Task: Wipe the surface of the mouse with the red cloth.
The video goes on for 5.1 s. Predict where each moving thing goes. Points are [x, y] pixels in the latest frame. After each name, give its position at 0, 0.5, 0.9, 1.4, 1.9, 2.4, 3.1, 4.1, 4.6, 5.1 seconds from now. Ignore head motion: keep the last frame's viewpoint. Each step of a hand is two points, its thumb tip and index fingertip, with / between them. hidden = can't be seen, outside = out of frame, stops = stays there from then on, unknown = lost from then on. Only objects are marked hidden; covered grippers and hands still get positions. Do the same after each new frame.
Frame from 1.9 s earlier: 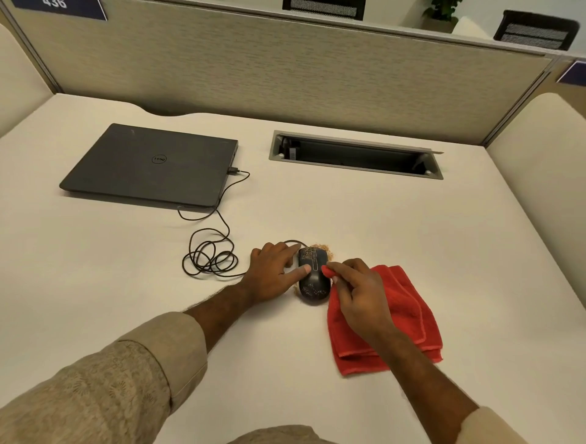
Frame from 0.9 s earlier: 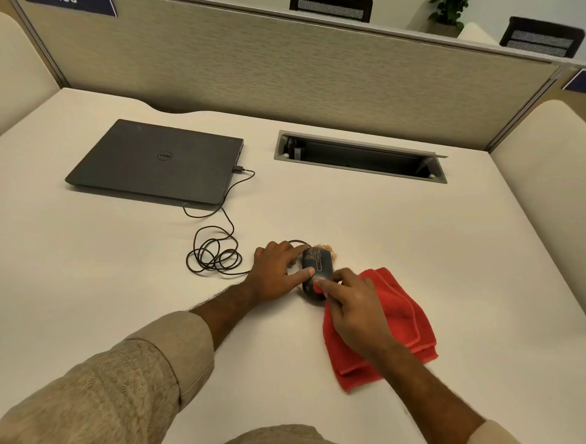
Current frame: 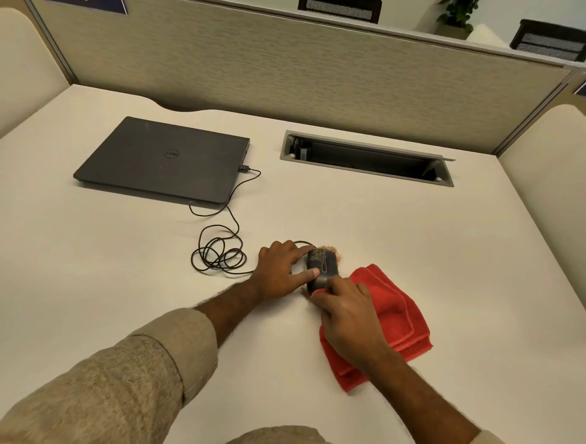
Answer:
red cloth: [378, 326] [393, 324] [396, 333] [420, 330] [425, 331] [437, 319] [421, 309] [389, 283] [378, 301] [379, 286]
left hand: [316, 268]/[312, 244] [317, 269]/[312, 245] [317, 269]/[312, 246] [312, 261]/[309, 241] [336, 291]/[295, 268] [349, 293]/[304, 274] [344, 289]/[308, 282] [343, 286]/[309, 291] stops
right hand: [325, 305]/[313, 299] [344, 295]/[334, 286] [340, 313]/[324, 303] [382, 283]/[384, 276] [351, 310]/[367, 269] [391, 299]/[385, 269] [373, 285]/[366, 273] [347, 267]/[329, 258] [337, 284]/[323, 283] [341, 268]/[325, 263]

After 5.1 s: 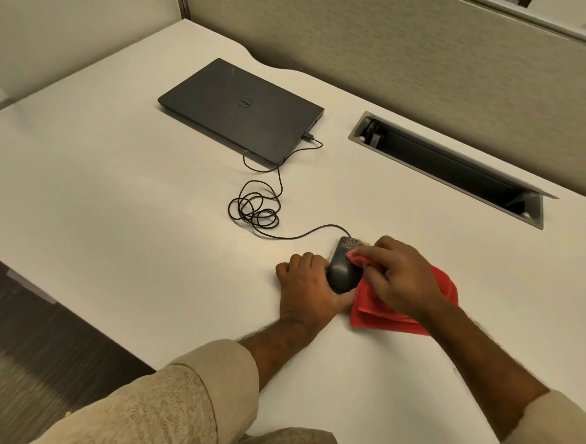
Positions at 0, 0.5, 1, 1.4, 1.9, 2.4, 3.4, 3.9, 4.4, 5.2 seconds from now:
red cloth: [403, 300] [386, 302] [386, 295] [389, 288] [382, 285] [399, 276] [404, 291] [402, 289] [405, 275] [396, 287]
left hand: [361, 282]/[326, 275] [350, 278]/[326, 275] [348, 276]/[326, 278] [355, 282]/[326, 275] [358, 283]/[326, 275] stops
right hand: [369, 266]/[354, 255] [356, 285]/[332, 278] [354, 269]/[333, 258] [359, 249]/[340, 243] [352, 249]/[334, 250] [376, 228]/[368, 220] [368, 244]/[363, 235] [362, 245]/[354, 239] [363, 234]/[356, 231] [354, 246]/[346, 239]

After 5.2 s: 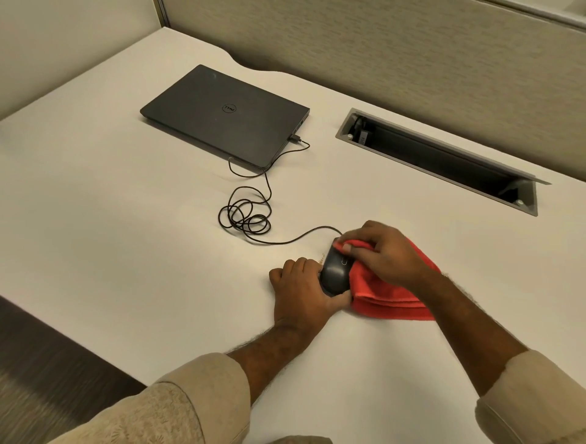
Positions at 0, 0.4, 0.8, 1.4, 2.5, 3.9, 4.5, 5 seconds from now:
red cloth: [390, 287] [398, 298] [404, 299] [414, 312] [411, 322] [378, 327] [385, 325] [381, 294]
left hand: [353, 287]/[320, 280] [355, 287]/[321, 280] [356, 287]/[321, 279] [360, 295]/[321, 260] [334, 272]/[350, 249] [305, 242]/[347, 250] [308, 260]/[347, 246] [300, 282]/[335, 269]
right hand: [345, 248]/[337, 241] [347, 259]/[339, 250] [353, 253]/[346, 243] [387, 260]/[385, 239] [361, 282]/[346, 271] [319, 303]/[314, 294] [388, 269]/[377, 252] [357, 269]/[332, 260]

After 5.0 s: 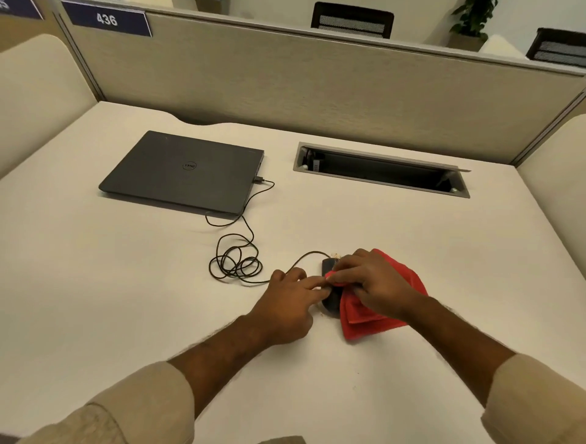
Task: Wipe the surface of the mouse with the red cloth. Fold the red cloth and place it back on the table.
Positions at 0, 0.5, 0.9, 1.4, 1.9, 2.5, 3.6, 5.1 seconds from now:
red cloth: [377, 298] [381, 283] [385, 284] [377, 277] [377, 270] [362, 265] [396, 230] [491, 236]
left hand: [304, 310]/[330, 288] [302, 307]/[331, 285] [301, 305]/[331, 282] [301, 306]/[331, 281] [304, 307]/[331, 281] [368, 228]/[376, 230] [307, 192]/[327, 216] [467, 240]/[465, 207]
right hand: [351, 282]/[327, 281] [348, 259]/[325, 260] [351, 261]/[329, 259] [343, 256]/[318, 239] [363, 229]/[354, 215] [432, 188]/[428, 182] [418, 185]/[409, 172] [530, 237]/[529, 202]

